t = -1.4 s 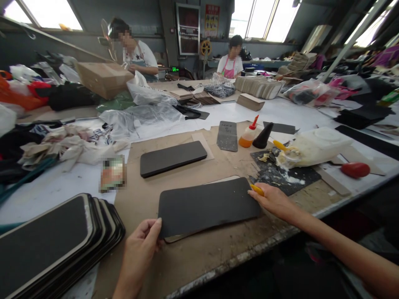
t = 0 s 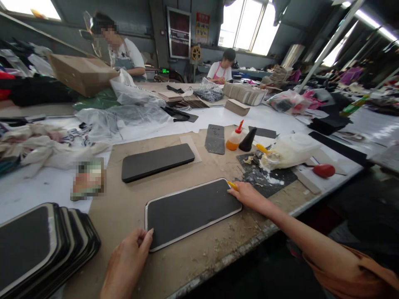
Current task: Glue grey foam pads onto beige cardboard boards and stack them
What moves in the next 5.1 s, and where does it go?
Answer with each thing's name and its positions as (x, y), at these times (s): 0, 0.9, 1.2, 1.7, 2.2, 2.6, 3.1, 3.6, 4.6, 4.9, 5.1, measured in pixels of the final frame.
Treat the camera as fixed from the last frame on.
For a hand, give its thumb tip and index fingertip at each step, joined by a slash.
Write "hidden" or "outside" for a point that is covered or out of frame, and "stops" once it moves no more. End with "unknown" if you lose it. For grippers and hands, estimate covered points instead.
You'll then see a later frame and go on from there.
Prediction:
grey foam pad: (193, 213) (198, 208) (202, 204) (197, 209) (196, 209) (195, 210) (194, 211) (177, 226) (176, 227) (178, 227) (176, 223)
beige cardboard board: (193, 214) (198, 210) (202, 206) (197, 211) (196, 211) (195, 212) (194, 214) (177, 229) (175, 229) (177, 230) (175, 226)
yellow-handled glue brush: (234, 187) (233, 186) (234, 185) (232, 186) (235, 185) (241, 191) (242, 188) (230, 192) (226, 193) (231, 190) (237, 187)
left hand: (150, 231)/(147, 246) (145, 232)/(145, 240) (199, 222)/(194, 203) (197, 219)/(194, 200) (198, 220)/(195, 201) (149, 222)/(144, 208) (147, 225)/(147, 227) (130, 249)/(126, 246) (126, 249)/(125, 248) (124, 251)/(123, 246) (111, 255)/(115, 247)
right hand: (229, 189)/(232, 191) (229, 189)/(232, 192) (230, 189)/(233, 192) (229, 190)/(231, 191) (232, 189)/(235, 190) (236, 194)/(238, 198) (236, 191)/(237, 198) (223, 196)/(227, 203) (219, 201)/(227, 205) (222, 197)/(229, 203) (223, 193)/(234, 199)

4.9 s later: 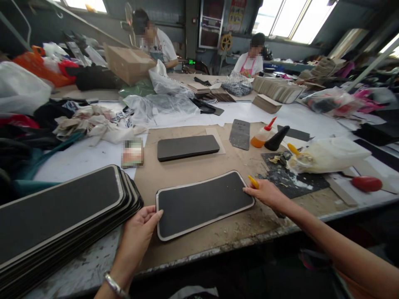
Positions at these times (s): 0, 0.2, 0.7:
grey foam pad: (204, 204) (205, 200) (114, 193)
beige cardboard board: (204, 206) (205, 201) (114, 195)
yellow-handled glue brush: (255, 184) (263, 181) (202, 157)
left hand: (166, 210)/(162, 209) (161, 210)/(158, 207) outside
right hand: (244, 188)/(251, 194) (248, 184)/(258, 191) (180, 165)/(194, 169)

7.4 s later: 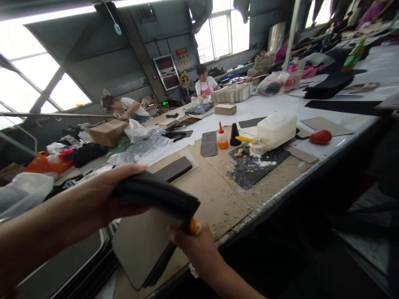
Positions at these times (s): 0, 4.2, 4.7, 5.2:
yellow-handled glue brush: (193, 226) (252, 137) (258, 134) (296, 142)
stack of beige cardboard boards: (150, 228) (188, 213) (188, 213) (194, 215)
right hand: (169, 230)/(175, 237) (248, 139)/(251, 139) (254, 137)/(256, 137) (286, 135)/(291, 139)

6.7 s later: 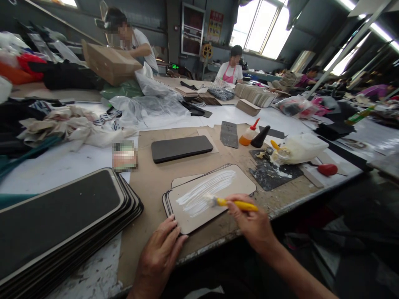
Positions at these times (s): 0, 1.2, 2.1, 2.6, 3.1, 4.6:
yellow-handled glue brush: (231, 203) (192, 208) hidden hidden hidden (259, 169)
stack of beige cardboard boards: (209, 198) (214, 192) hidden hidden (215, 190) (209, 197)
right hand: (232, 203)/(230, 201) (194, 206)/(192, 206) unknown

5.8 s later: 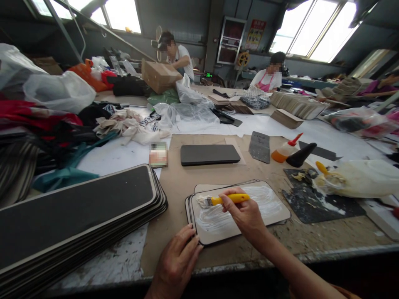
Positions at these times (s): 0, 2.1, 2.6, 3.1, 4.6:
yellow-handled glue brush: (223, 199) (218, 160) (217, 159) (234, 144) (302, 224)
stack of beige cardboard boards: (237, 212) (237, 198) stops
grey foam pad: (210, 153) (207, 151) (208, 149) (212, 139) (245, 235)
right hand: (227, 195)/(227, 198) (217, 159)/(215, 162) (216, 158)/(215, 159) (229, 143)/(227, 144) (289, 220)/(288, 225)

